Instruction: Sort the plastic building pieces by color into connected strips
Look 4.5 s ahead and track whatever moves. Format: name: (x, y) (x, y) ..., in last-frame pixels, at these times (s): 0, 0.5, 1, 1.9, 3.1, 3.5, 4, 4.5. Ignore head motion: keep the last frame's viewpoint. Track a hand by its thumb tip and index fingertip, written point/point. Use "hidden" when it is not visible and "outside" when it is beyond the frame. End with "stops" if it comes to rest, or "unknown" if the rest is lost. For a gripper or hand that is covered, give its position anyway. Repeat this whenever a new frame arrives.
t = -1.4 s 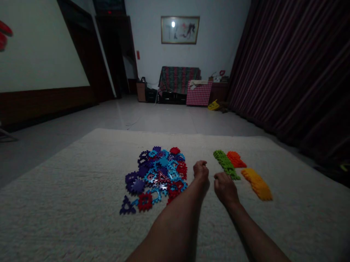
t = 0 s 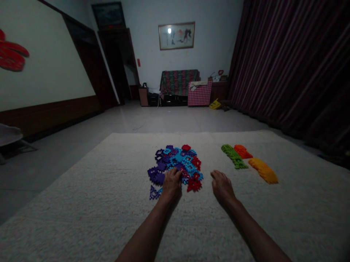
solid red round gear piece: (186, 148) (186, 148) (186, 148) (190, 148) (203, 156) stops
left hand: (178, 179)/(183, 172) (179, 180)/(184, 173) (185, 179)/(189, 176) (191, 150)/(191, 147) (196, 147)/(195, 144) (175, 156)/(175, 154) (170, 153)/(170, 152) (173, 152)/(173, 152)
right hand: (215, 180)/(210, 174) (209, 173)/(204, 171) (208, 173)/(204, 170) (219, 168)/(216, 164) (219, 167)/(217, 162) (218, 167)/(215, 163) stops

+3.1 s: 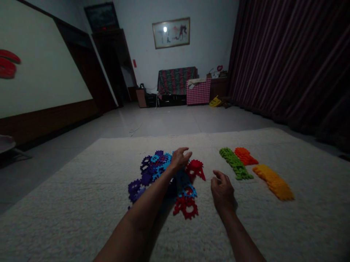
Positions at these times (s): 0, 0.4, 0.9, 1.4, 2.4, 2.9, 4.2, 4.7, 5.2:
small red toothed piece: hidden hidden (160, 159) (160, 159) (160, 159) (162, 152) hidden hidden hidden
left hand: (188, 153)/(187, 149) (164, 164)/(164, 161) (159, 160)/(159, 159) (163, 159)/(163, 158) (160, 161)/(160, 159) (161, 151)/(161, 149) (176, 166)/(178, 166) (189, 166)/(190, 167) (159, 175)/(163, 172)
right hand: (216, 178)/(213, 172) (215, 178)/(211, 173) (214, 179)/(210, 173) (214, 179)/(210, 174) (214, 178)/(209, 174) (214, 179)/(209, 174) stops

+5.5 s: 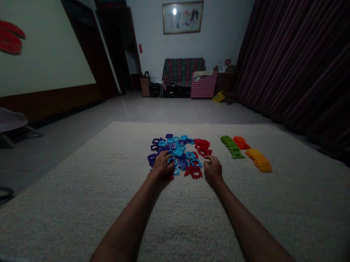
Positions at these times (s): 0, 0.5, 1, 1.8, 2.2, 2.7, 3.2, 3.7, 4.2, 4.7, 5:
red square window piece: (169, 176) (169, 176) (169, 176) (169, 176) (169, 176) (170, 178) (172, 177) (198, 168) (207, 157) stops
left hand: (173, 163)/(173, 157) (175, 163)/(175, 158) (166, 152)/(168, 156) (164, 152)/(167, 155) (163, 153)/(167, 152) (160, 161)/(165, 158) (160, 166)/(165, 161) (183, 163)/(188, 158) (186, 164)/(191, 161) (191, 164)/(192, 163) (190, 161)/(191, 162)
right hand: (206, 162)/(203, 158) (182, 168)/(178, 164) (175, 163)/(172, 160) (174, 164)/(169, 160) (173, 161)/(171, 157) (170, 180)/(167, 172) (171, 181)/(170, 173) (197, 170)/(200, 161) (205, 160)/(208, 153) (200, 165)/(199, 160) (200, 163)/(197, 159)

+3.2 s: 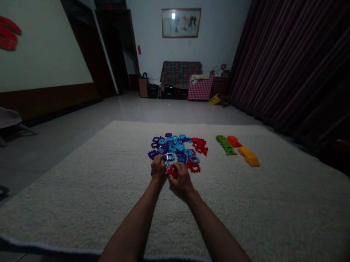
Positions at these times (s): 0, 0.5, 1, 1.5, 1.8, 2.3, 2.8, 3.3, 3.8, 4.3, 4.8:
red square window piece: (172, 171) (196, 163) (204, 154) (206, 152) (206, 152) (206, 152) hidden hidden hidden hidden hidden
light blue square piece: hidden hidden (190, 152) (190, 152) (190, 152) (190, 152) (190, 152) (190, 152) (192, 152) (183, 145) hidden
left hand: (161, 161)/(166, 157) (182, 159)/(187, 155) (185, 160)/(189, 157) (190, 160)/(191, 159) (188, 157)/(189, 158) (182, 157)/(185, 153) (183, 158)/(185, 155) (180, 157)/(183, 154) (190, 155)/(193, 151) (180, 147)/(182, 141) (192, 154)/(193, 153)
right hand: (172, 174)/(171, 167) (195, 164)/(198, 157) (202, 156)/(205, 150) (198, 161)/(197, 157) (198, 159)/(195, 155) (195, 161)/(193, 157) (207, 154)/(207, 150) (187, 171)/(188, 166) (188, 169)/(189, 166) (190, 168)/(191, 166) (195, 166)/(194, 162)

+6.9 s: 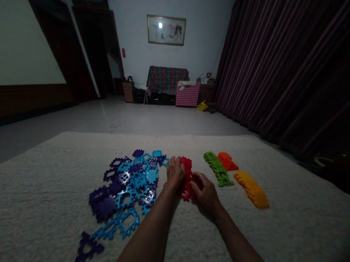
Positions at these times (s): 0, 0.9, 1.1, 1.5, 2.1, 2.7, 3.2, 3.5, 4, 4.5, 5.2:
solid red square piece: hidden (196, 163) (196, 163) (196, 163) (193, 164) (195, 160) stops
left hand: (180, 164)/(181, 158) (182, 160)/(185, 156) (178, 165)/(181, 160) (179, 164)/(182, 162) (177, 162)/(180, 158) (175, 161)/(179, 157) (175, 161)/(179, 156) (175, 161)/(179, 156) (178, 162)/(182, 157) (182, 164)/(186, 161) (183, 165)/(188, 162)
right hand: (192, 182)/(191, 175) (204, 174)/(202, 168) (203, 174)/(201, 169) (203, 175)/(200, 170) (191, 164)/(191, 163) (194, 165)/(192, 158) (192, 161)/(192, 153) (194, 161)/(190, 160) (197, 174)/(191, 168) unknown

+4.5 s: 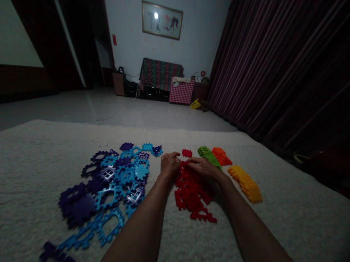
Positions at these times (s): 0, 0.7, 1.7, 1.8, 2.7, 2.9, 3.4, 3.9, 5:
red square toothed tile: (184, 163) (188, 162) (186, 152) (186, 153) (187, 154) (187, 154) (187, 154) (187, 154) hidden
red square lattice tile: hidden hidden (185, 169) (185, 169) (183, 169) (183, 170) (183, 170) (187, 169) (187, 152)

